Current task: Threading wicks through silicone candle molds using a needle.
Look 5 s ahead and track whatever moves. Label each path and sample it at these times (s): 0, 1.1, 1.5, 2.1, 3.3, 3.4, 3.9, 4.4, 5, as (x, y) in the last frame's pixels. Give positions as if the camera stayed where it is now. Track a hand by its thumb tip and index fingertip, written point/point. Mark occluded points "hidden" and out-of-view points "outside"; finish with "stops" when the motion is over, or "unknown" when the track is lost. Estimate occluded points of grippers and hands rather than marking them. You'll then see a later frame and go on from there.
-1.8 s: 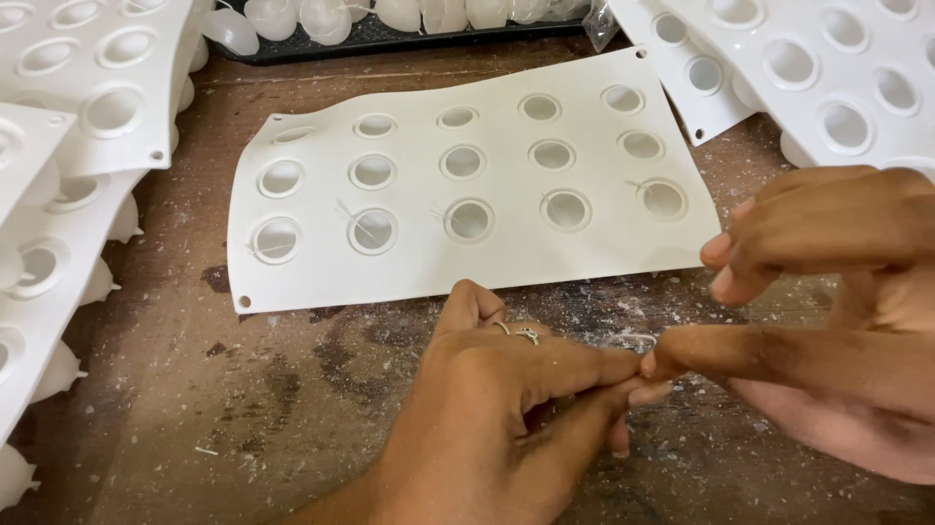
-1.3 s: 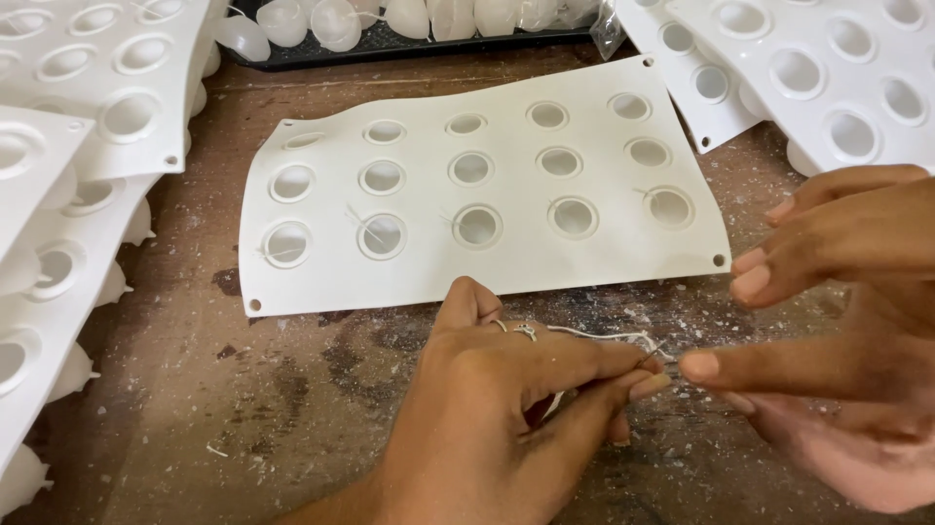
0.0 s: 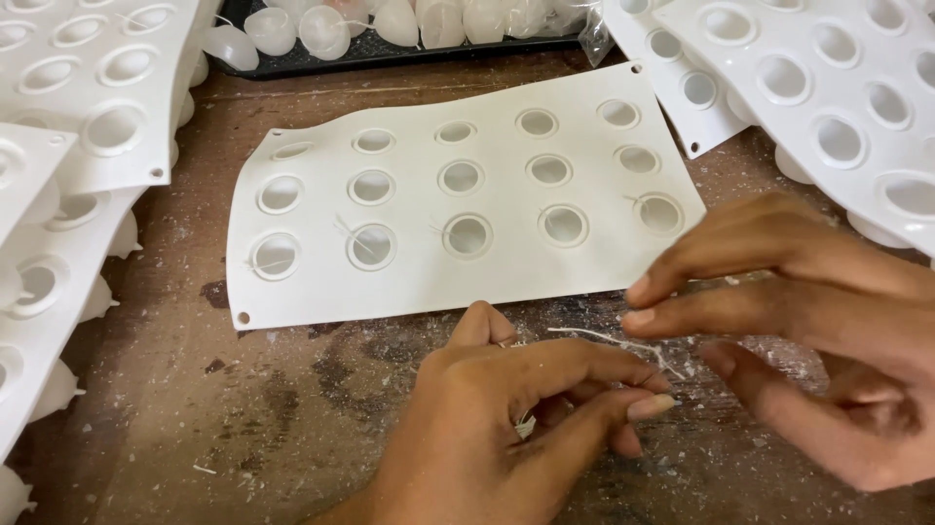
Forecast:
single white wick: (617, 341) (594, 374) (629, 346) (613, 386) hidden hidden hidden hidden hidden
left hand: (633, 416)/(644, 387) (636, 391)/(582, 377) (588, 336)/(559, 349) (592, 353)/(596, 341) (584, 351)/(557, 383) (561, 334)/(562, 380) (602, 358)/(618, 381) (615, 378)/(634, 381) (617, 380)/(632, 380)
right hand: (696, 363)/(649, 326) (637, 384)/(635, 253) (673, 357)/(680, 248) (624, 426)/(609, 300) (636, 362)/(612, 348) (646, 349)/(620, 335) (635, 351)/(612, 340) stops

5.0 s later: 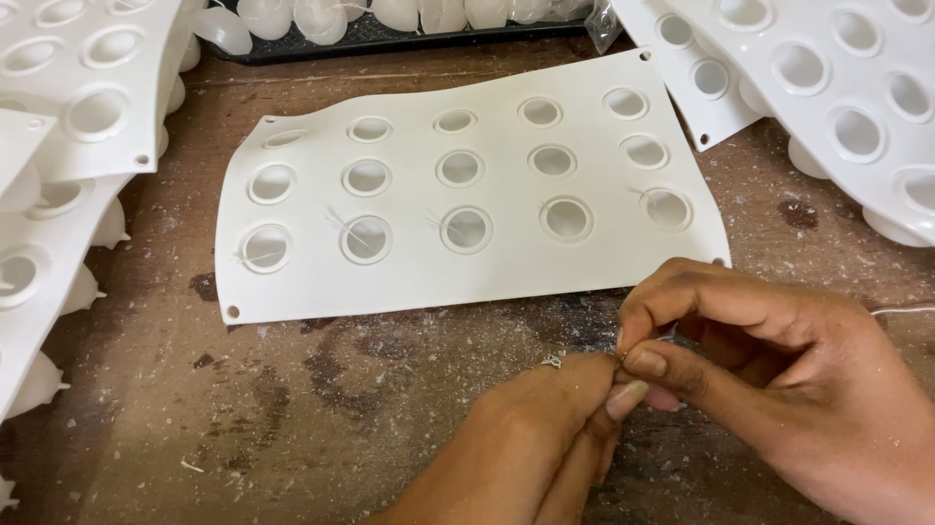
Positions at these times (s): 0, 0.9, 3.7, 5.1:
long metal needle: hidden hidden (598, 416) (580, 322)
single white wick: hidden hidden (599, 316) (569, 306)
left hand: (628, 399)/(644, 398) outside (513, 433)/(518, 412) (571, 349)/(588, 355)
right hand: (642, 363)/(627, 350) (667, 375)/(635, 352) (646, 369)/(625, 366) (641, 317)/(636, 276)

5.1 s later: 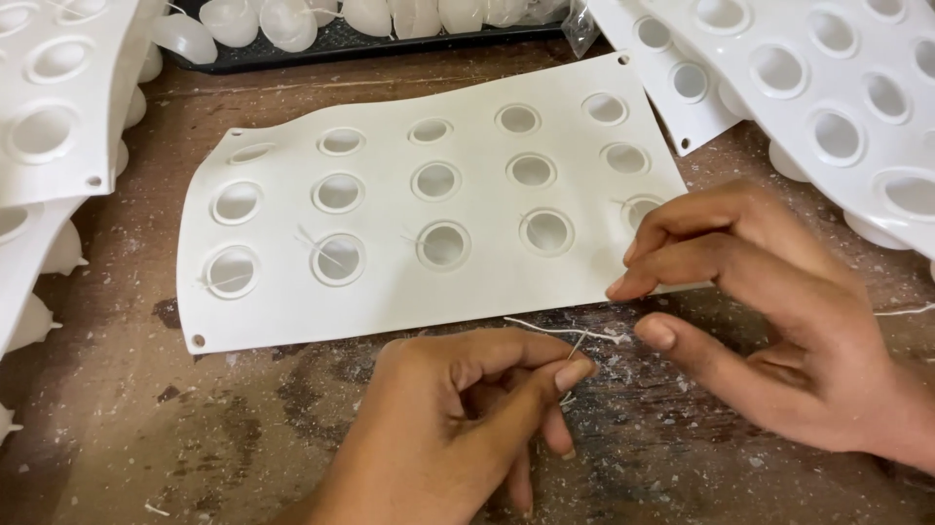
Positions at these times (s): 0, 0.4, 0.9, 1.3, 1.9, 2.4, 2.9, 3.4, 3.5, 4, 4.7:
white silicone candle mold: (435, 194) (435, 194) (435, 194) (435, 194) (448, 235) (409, 238) stops
long metal needle: (576, 349) (590, 400) (627, 257) (660, 132) (742, 101) (611, 294) (626, 284) (625, 288) (625, 287) (630, 281) (634, 282)
single white wick: (564, 331) hidden hidden hidden (775, 201) (659, 417) (682, 401) (683, 398) (680, 396) (704, 395) (717, 387)
left hand: (567, 379)/(584, 382) (584, 424)/(595, 413) (569, 440)/(580, 448) (597, 373)/(549, 250) (652, 247)/(649, 160) (564, 230)/(548, 206) (574, 234)/(560, 213) (573, 232)/(558, 212) (572, 234)/(558, 215) stops
right hand: (640, 342)/(633, 298) (640, 411)/(617, 383) (641, 444)/(612, 413) (806, 167)/(772, 165) (821, 176)/(798, 152) (684, 387)/(647, 359) (684, 360)/(655, 340) (696, 357)/(659, 337) (693, 361)/(657, 338) (705, 348)/(668, 324) (704, 344)/(671, 323)

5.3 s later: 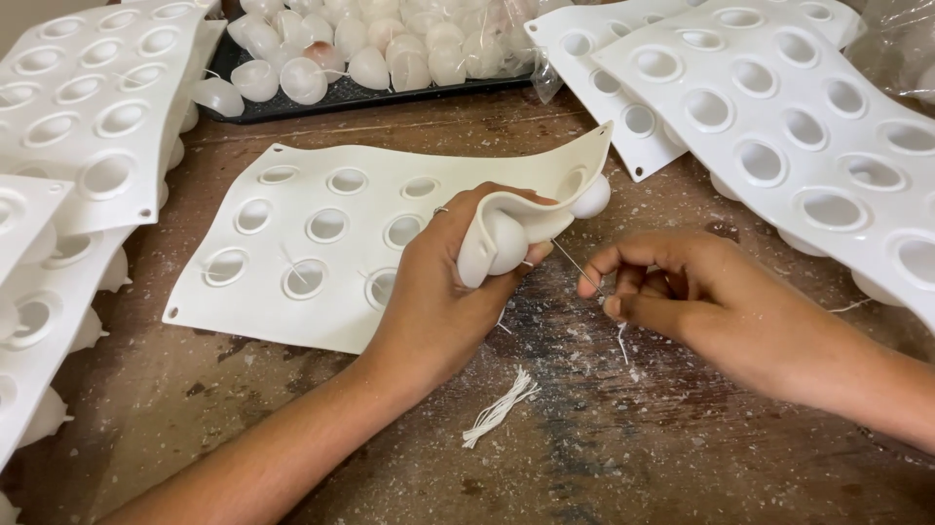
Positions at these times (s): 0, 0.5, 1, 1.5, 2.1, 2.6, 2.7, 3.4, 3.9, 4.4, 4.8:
long metal needle: (573, 262) (541, 210) (557, 238) (586, 246) (550, 204) (556, 225) (535, 230) (662, 156) (590, 225) (609, 225) hidden
single white wick: (622, 341) (595, 318) (620, 321) (610, 308) (600, 297) (605, 300) (607, 294) (575, 273) (557, 260) (550, 263) (542, 255)
left hand: (523, 266)/(532, 207) (515, 326)/(568, 229) (500, 334)/(576, 241) (493, 272)/(513, 181) (499, 325)/(561, 230) (496, 324)/(564, 236) (494, 326)/(558, 242) (508, 317)/(570, 265) (494, 337)/(551, 281) (492, 326)/(546, 281) (522, 332)/(545, 292)
right hand: (619, 306)/(597, 293) (604, 300)/(588, 293) (625, 238)/(614, 225) (609, 280)/(603, 264) (601, 279)/(589, 265) (604, 219)/(603, 191) (576, 240)/(567, 222) (705, 114)/(664, 124) (575, 267)/(572, 246) (567, 262)/(566, 257) (556, 271)/(555, 257)

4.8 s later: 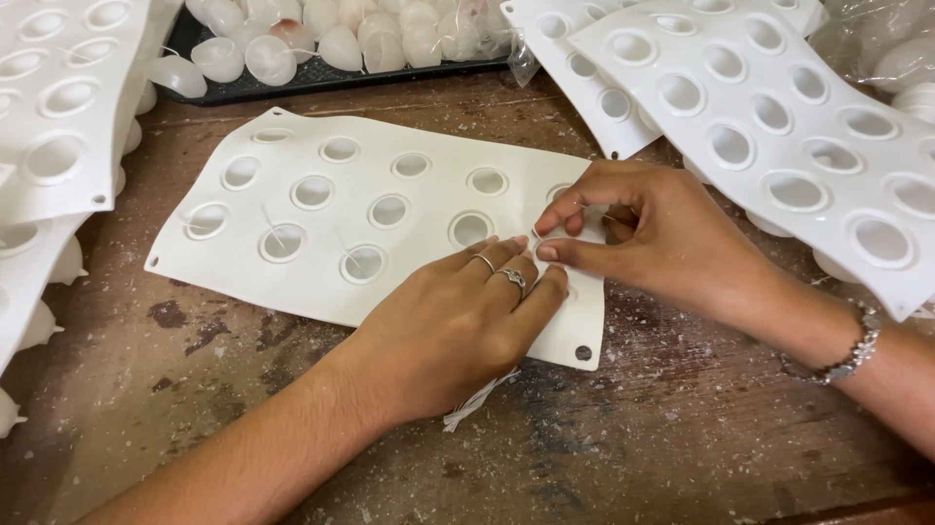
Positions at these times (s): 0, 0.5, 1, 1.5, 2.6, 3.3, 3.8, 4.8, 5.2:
white silicone candle mold: (389, 220) (383, 219) (378, 200) (376, 202) (363, 224) (363, 224) (387, 182) (402, 174) (402, 174)
long metal needle: hidden hidden hidden hidden (633, 327) (467, 240) (499, 264) (498, 283) (503, 274)
bundle of white wicks: (475, 403) (475, 403) (475, 403) (475, 403) (475, 403) (475, 403) (475, 403) (475, 403) (486, 358)
single white wick: (535, 236) (553, 247) (573, 258) (561, 242) hidden (539, 144) stops
left hand: (517, 312)/(540, 273) (492, 278)/(531, 244) (480, 244)/(494, 218) (481, 227)/(485, 203) (590, 422)/(630, 273) (427, 285)/(437, 316) (448, 302)/(472, 322) (449, 339)/(481, 327) (494, 365)/(493, 342)
right hand: (549, 252)/(547, 238) (565, 235)/(553, 226) (596, 193)/(591, 190) (588, 260)/(586, 229) (702, 248)/(581, 335) (552, 288)/(581, 186) (599, 175)/(579, 105) (537, 369)/(524, 344) (547, 361)/(527, 334)

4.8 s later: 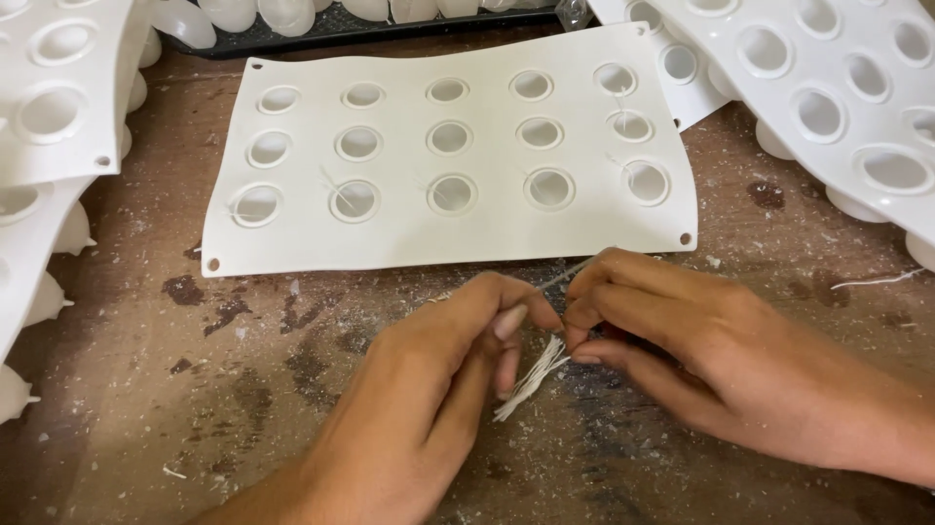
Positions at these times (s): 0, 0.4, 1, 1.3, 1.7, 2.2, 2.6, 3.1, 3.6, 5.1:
long metal needle: (558, 277) (565, 267) (578, 307) (581, 305) (575, 313) (581, 319) (581, 317) (570, 341) (593, 338) (593, 365)
bundle of white wicks: (532, 378) (542, 361) (577, 352) (572, 347) (569, 345) (576, 357) (582, 364) (587, 351) (565, 362) hidden
left hand: (502, 340)/(536, 327) (555, 371)/(549, 343) (542, 381)/(550, 366) (545, 377)/(551, 367) (547, 377)/(549, 373) (552, 380)/(554, 367) (543, 383)/(548, 371) (585, 416)/(564, 360) (560, 398)/(553, 374) (561, 395)/(575, 377)
right hand: (593, 372)/(576, 344) (610, 366)/(586, 335) (625, 340)/(596, 321) (617, 359)/(581, 336) (604, 354)/(576, 330) (603, 362)/(580, 343) (621, 350)/(599, 336) (634, 330)/(621, 331) (619, 349)/(604, 347) (639, 330)/(603, 301)

